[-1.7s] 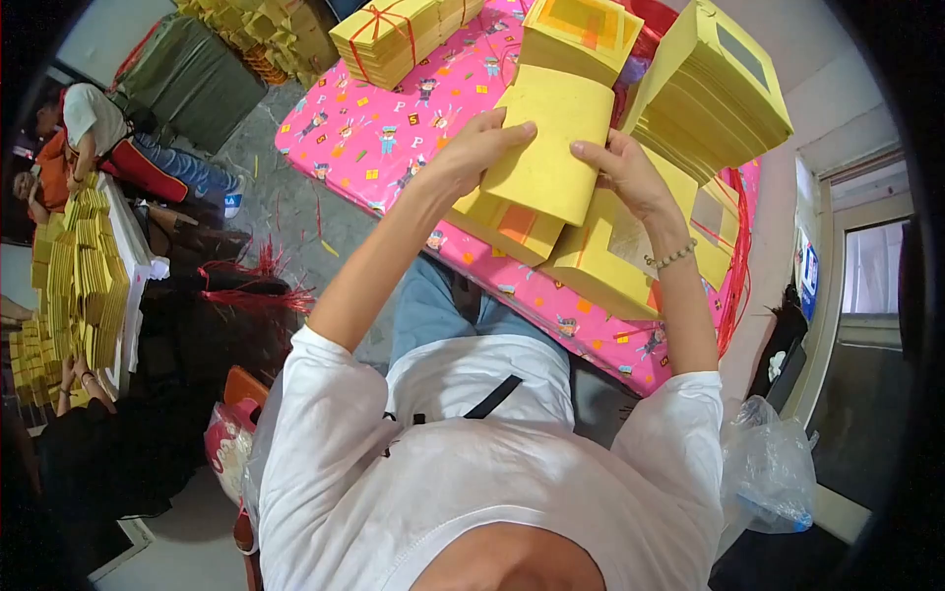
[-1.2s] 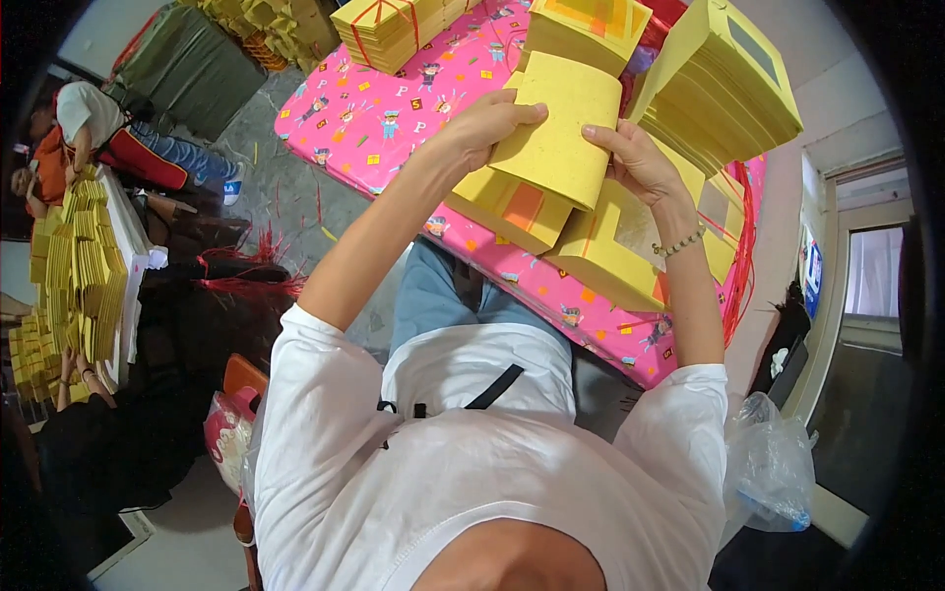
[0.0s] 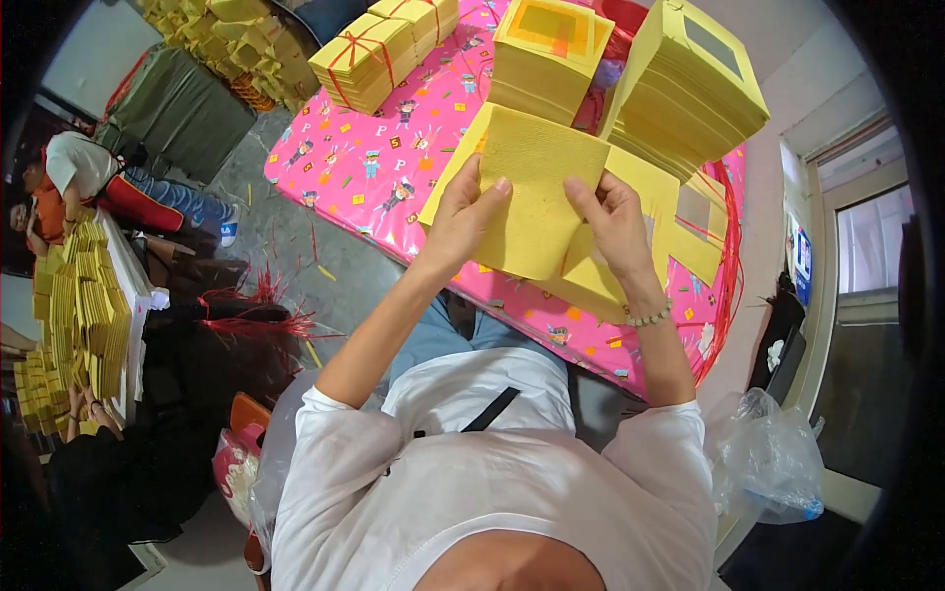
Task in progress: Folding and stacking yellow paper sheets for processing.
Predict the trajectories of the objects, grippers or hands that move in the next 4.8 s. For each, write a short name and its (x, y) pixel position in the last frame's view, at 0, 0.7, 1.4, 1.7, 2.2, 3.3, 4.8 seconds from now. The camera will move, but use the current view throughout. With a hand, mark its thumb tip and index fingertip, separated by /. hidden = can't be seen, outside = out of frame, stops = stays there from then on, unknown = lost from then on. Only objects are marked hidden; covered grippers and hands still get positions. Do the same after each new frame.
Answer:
bunch of yellow paper sheets: (534, 192) (518, 223) (504, 210) (491, 196) (459, 171) (383, 178) (378, 177)
bunch of yellow paper sheets: hidden hidden hidden hidden (542, 165) (542, 165) (506, 176)
left hand: (510, 180)/(511, 149) (493, 208)/(498, 182) (477, 192)/(481, 169) (465, 178)/(469, 158) (430, 162)/(433, 143) (369, 180)/(359, 174) (452, 186)/(463, 165)
right hand: (563, 189)/(557, 170) (581, 170)/(568, 176) (530, 217)/(525, 228) (516, 224)/(515, 235) (502, 228)/(498, 231) (523, 245)/(533, 248) (531, 215)/(565, 130)

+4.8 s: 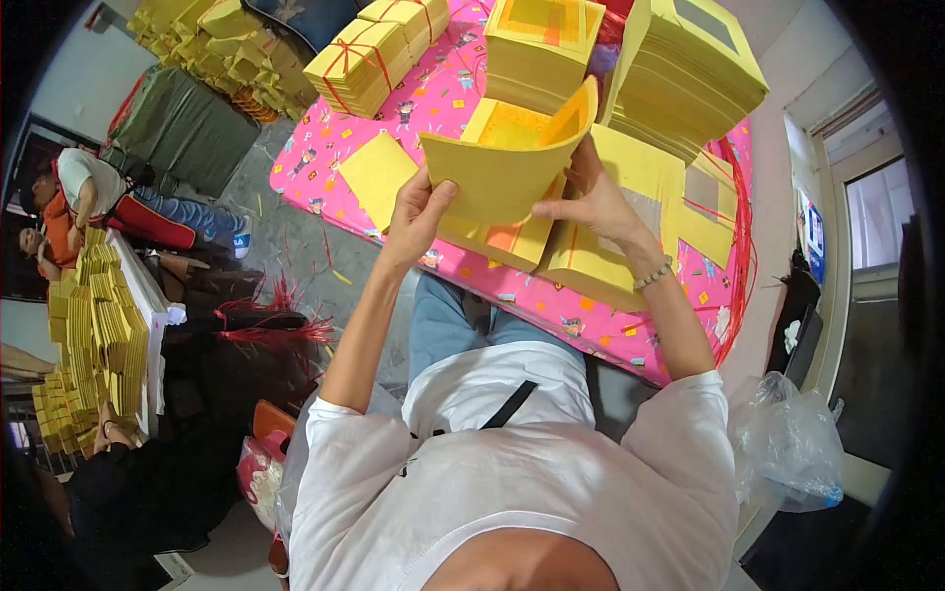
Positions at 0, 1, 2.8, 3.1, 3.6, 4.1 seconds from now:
bunch of yellow paper sheets: (505, 170) (527, 165) (539, 152) (541, 153) (542, 156) (544, 168)
left hand: (452, 184)/(462, 163) (492, 167)/(499, 147) (515, 144)/(522, 134) (520, 146)/(526, 139) (524, 144)/(529, 140) (522, 160)/(524, 135)
right hand: (533, 208)/(561, 119) (526, 216)/(527, 157) (561, 163)/(553, 156) (563, 166)/(554, 155) (562, 170)/(553, 155) (561, 185)/(559, 154)

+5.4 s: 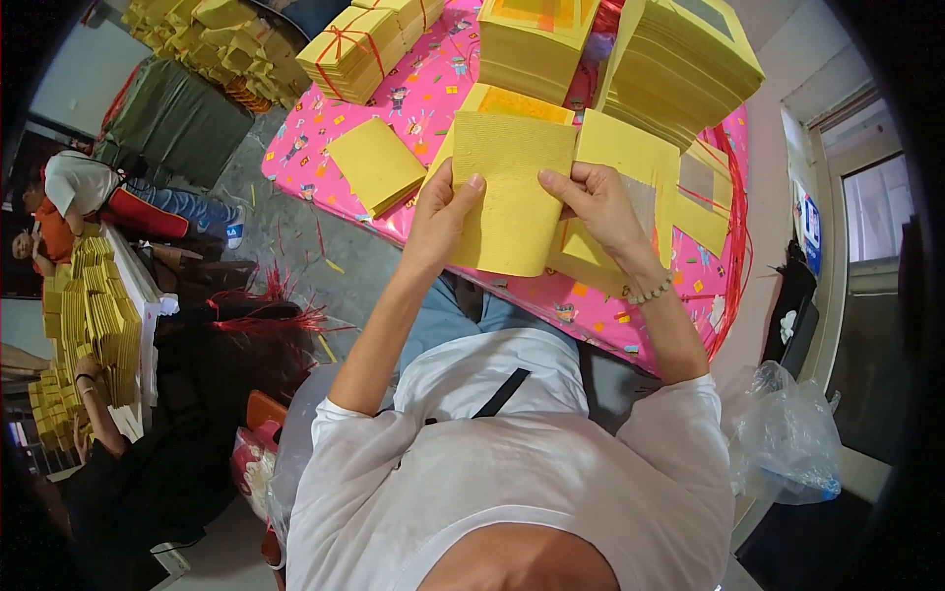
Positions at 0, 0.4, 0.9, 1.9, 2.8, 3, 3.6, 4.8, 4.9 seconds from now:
bunch of yellow paper sheets: (508, 192) (497, 181) (474, 162) (373, 155) (386, 163) (384, 164) (383, 163) (368, 159) (368, 159)
left hand: (480, 175)/(486, 152) (468, 163)/(472, 141) (446, 149)/(449, 128) (352, 151)/(355, 147) (370, 163)/(368, 164) (370, 163)/(366, 165) (368, 162)/(364, 166) (410, 170)/(404, 159) (449, 198)/(444, 184)
right hand: (544, 174)/(532, 180) (529, 179)/(521, 184) (509, 193)/(504, 194) (530, 198)/(537, 162) (532, 209)/(533, 181) (533, 210)/(532, 181) (532, 211)/(531, 183) (521, 225)/(535, 225) (521, 222)/(535, 223)

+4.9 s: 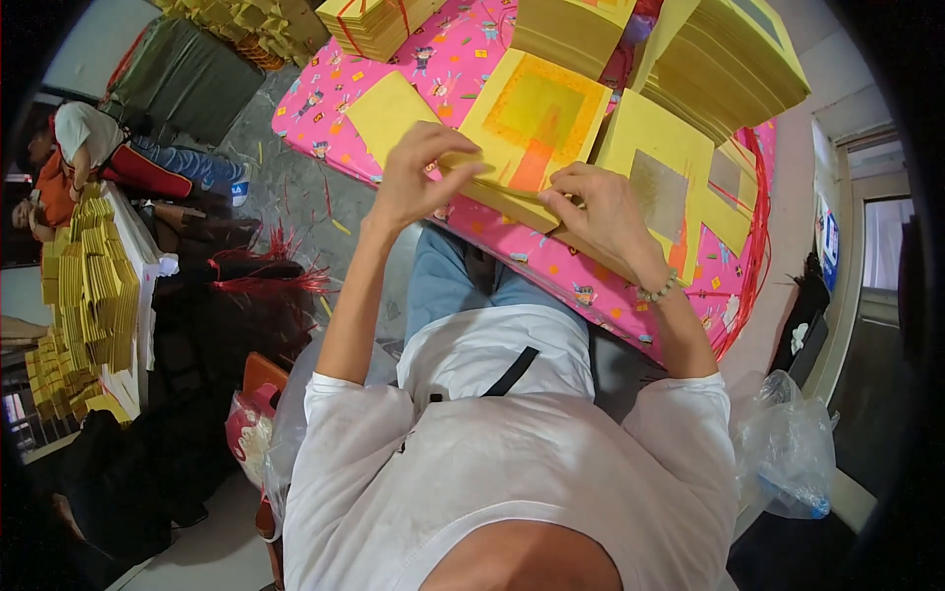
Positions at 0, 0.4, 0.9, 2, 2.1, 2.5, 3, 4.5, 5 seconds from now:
bunch of yellow paper sheets: (530, 124) (530, 121) (534, 119) (539, 109) (542, 113) (549, 116) (547, 117) (549, 143) (527, 172)
left hand: (473, 165)/(469, 150) (495, 186)/(492, 177) (499, 188)/(494, 176) (510, 125)/(492, 85) (513, 130)/(499, 87) (518, 126)/(519, 94) (530, 103)/(532, 94) (524, 137)/(522, 108) (507, 156)/(503, 124)
right hand: (548, 197)/(561, 199) (548, 190)/(560, 194) (547, 188)/(561, 193) (535, 164)/(546, 106) (539, 167)/(547, 111) (551, 156)/(558, 121) (561, 119)/(558, 107) (576, 137)/(569, 121) (586, 115)/(574, 118)

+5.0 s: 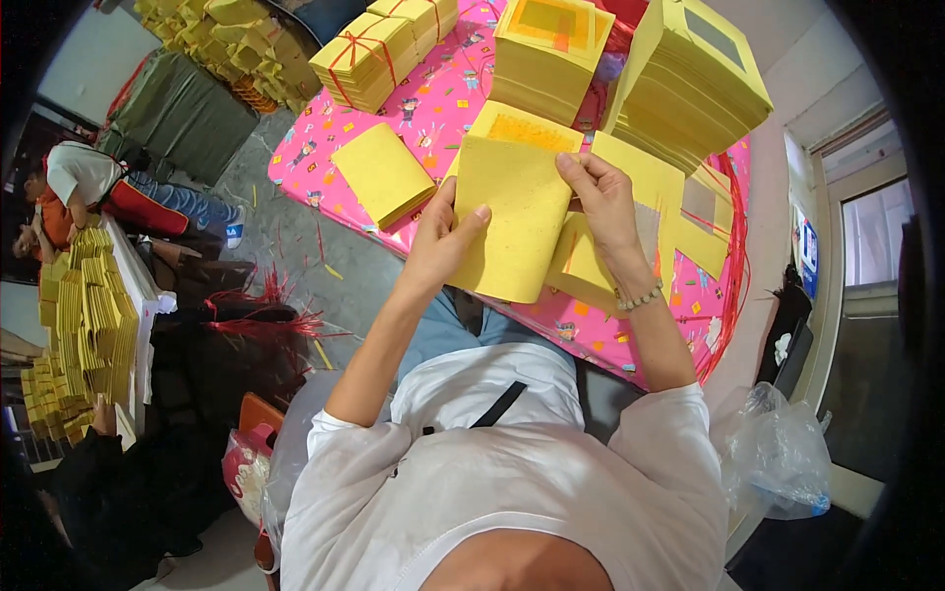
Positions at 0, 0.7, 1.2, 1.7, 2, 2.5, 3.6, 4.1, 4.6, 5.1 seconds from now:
bunch of yellow paper sheets: (506, 219) (455, 194) (399, 160) (365, 149) (385, 168) (391, 171) (376, 169) stops
bunch of yellow paper sheets: hidden hidden (494, 176) (494, 176) (494, 176) (494, 176) (506, 173) (508, 172) (514, 166) (505, 155)
left hand: (488, 205)/(483, 175) (433, 184)/(428, 156) (383, 160)/(374, 139) (349, 152)/(348, 142) (369, 166)/(364, 158) (374, 172)/(358, 169) (476, 234)/(477, 221) (479, 227)/(474, 222) (486, 231)/(488, 210) (471, 175)/(479, 156)
right hand: (559, 162)/(549, 165) (488, 197)/(485, 206) (452, 191)/(456, 198) (523, 183)/(519, 175) (539, 216)/(541, 199) (533, 233)/(537, 208) (527, 239)/(539, 242) (526, 235)/(539, 239) (531, 224)/(542, 222) (538, 195)/(574, 132)

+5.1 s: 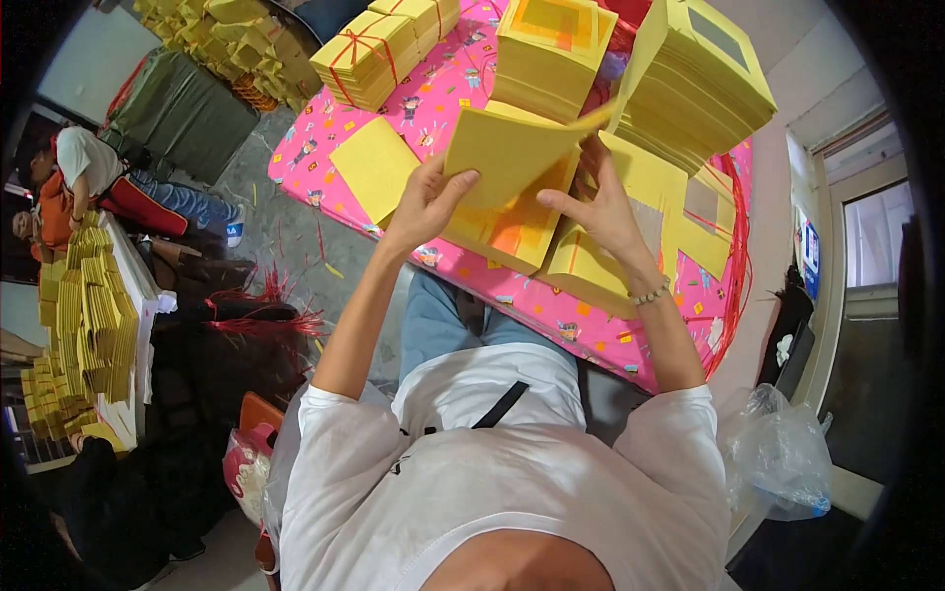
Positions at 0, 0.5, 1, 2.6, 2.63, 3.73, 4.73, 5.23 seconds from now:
bunch of yellow paper sheets: (509, 155) (530, 161) (542, 159) (527, 177) (527, 176) (512, 177) (495, 204) (475, 195)
left hand: (475, 175)/(483, 156) (504, 174)/(490, 131) (525, 152)/(529, 133) (499, 183)/(500, 165) (499, 183)/(500, 166) (494, 157)/(501, 140) (475, 182)/(479, 156) (453, 176)/(452, 148)
right hand: (543, 196)/(579, 132) (526, 208)/(532, 165) (556, 168)/(557, 149) (536, 204)/(538, 172) (537, 204)/(538, 172) (533, 148)/(529, 154) (530, 179)/(519, 186) (503, 203)/(499, 210)

